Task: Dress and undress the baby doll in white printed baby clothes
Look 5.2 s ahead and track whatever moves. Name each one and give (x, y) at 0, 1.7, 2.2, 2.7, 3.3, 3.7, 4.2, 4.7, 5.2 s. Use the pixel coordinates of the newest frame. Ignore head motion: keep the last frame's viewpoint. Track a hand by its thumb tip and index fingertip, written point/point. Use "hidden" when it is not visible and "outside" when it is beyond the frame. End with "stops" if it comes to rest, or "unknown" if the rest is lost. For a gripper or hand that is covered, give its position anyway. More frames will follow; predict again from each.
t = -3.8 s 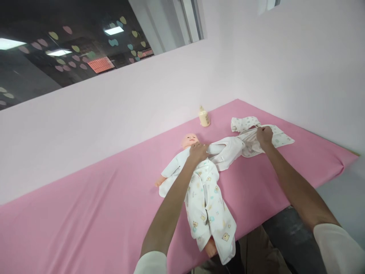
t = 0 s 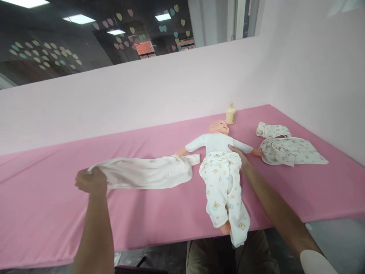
baby doll with white body: (218, 148) (217, 151) (217, 151) (217, 152) (218, 154) (217, 154) (218, 159) stops
white printed baby pants: (224, 190) (224, 190) (224, 190) (224, 190) (220, 191) (218, 195) (219, 204) (225, 205) (225, 210)
left hand: (99, 169)/(97, 169) (207, 146)/(207, 146) unknown

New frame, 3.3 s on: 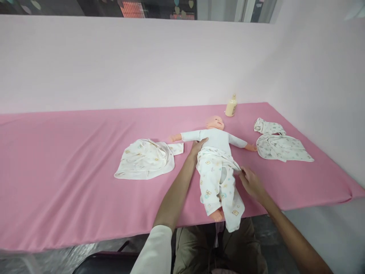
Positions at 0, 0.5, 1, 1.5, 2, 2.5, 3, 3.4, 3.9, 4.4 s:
white printed baby pants: (218, 181) (217, 184) (218, 194) (221, 194) (220, 198) (222, 198) (221, 199) (221, 202) (223, 216) (223, 225)
left hand: (209, 138)/(204, 139) (209, 137)/(206, 138) (209, 138)/(207, 138) (210, 149)/(207, 148) (210, 168)/(206, 163) (222, 229)/(210, 182) (218, 218)/(206, 186) (219, 213)/(205, 194) (217, 219)/(209, 211) (213, 226)/(216, 219)
right hand: (239, 172)/(239, 177) (215, 164)/(212, 161) (227, 199)/(223, 207) (239, 181)/(233, 179) (242, 197)/(236, 197) (233, 230)/(236, 180) (232, 221)/(234, 181) (231, 220)/(229, 191) (231, 221)/(230, 209) (231, 224)/(226, 219)

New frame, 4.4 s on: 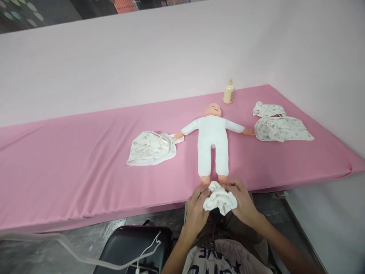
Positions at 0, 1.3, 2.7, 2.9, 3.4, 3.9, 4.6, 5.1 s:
white printed baby shirt: (152, 148) (152, 148) (152, 148) (152, 148) (152, 148) (152, 148) (116, 149) (116, 151)
white printed baby pants: (220, 199) (206, 225) (192, 220) (182, 217) (132, 183) (117, 183) stops
left hand: (209, 198)/(212, 193) (183, 236)/(188, 238) (191, 219)/(188, 196) (163, 209)/(168, 189) (127, 181)/(122, 184) (118, 170)/(98, 169) (143, 141)/(127, 139) unknown
right hand: (225, 196)/(221, 193) (232, 225)/(237, 228) (202, 214)/(194, 185) (196, 229)/(181, 201) (215, 191)/(208, 184) (262, 164)/(258, 163) (273, 148)/(271, 147) (276, 140)/(277, 128)

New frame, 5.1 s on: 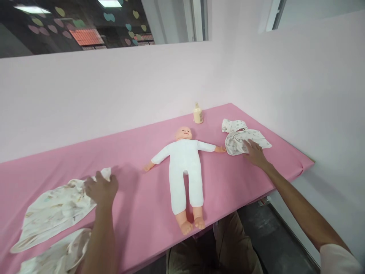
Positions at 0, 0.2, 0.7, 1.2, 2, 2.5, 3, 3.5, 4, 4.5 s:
white printed baby shirt: (245, 142) (245, 141) (251, 142) (181, 179) (218, 181) (190, 199) (193, 224) (185, 226) (168, 240) outside
right hand: (245, 154)/(244, 142) (244, 150)/(237, 144) (246, 114)/(244, 106) (236, 115)/(242, 126) (215, 198)/(205, 180) (201, 196)/(212, 192) (205, 197)/(214, 193) (209, 194)/(206, 186) (211, 197)/(233, 192) (162, 170)/(191, 162)

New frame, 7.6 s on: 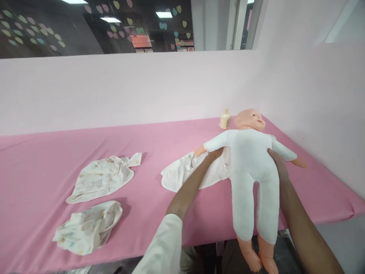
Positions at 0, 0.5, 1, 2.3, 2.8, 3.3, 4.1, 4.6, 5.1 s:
baby doll with white body: hidden hidden (229, 159) (214, 163) stops
white printed baby shirt: hidden (195, 171) (192, 168) (176, 169) (176, 169) (181, 168) (183, 172) (182, 169) (189, 165)

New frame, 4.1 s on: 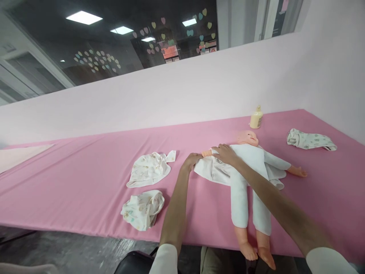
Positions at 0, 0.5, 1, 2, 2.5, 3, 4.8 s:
baby doll with white body: (249, 165) (250, 166) (248, 165) (244, 161) (243, 161) (241, 162) (239, 165)
white printed baby shirt: (213, 170) (213, 167) (222, 163) (213, 160) (260, 169) (263, 168) hidden
left hand: (204, 157)/(204, 160) (203, 146)/(202, 145) (222, 141)/(219, 139) (275, 159)/(279, 150) (267, 148)/(266, 143) (264, 148)/(263, 144) (278, 149)/(276, 141)

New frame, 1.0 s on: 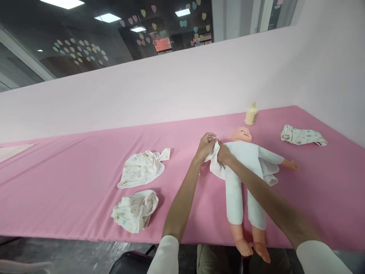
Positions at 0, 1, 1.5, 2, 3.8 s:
baby doll with white body: (243, 162) (240, 159) (238, 159) (236, 160) (234, 162)
white printed baby shirt: (217, 161) (208, 158) (255, 166) (257, 165) hidden
left hand: (217, 139)/(214, 137) (269, 156)/(273, 147) (262, 145)/(261, 140) (259, 145)/(258, 141) (272, 146)/(270, 138)

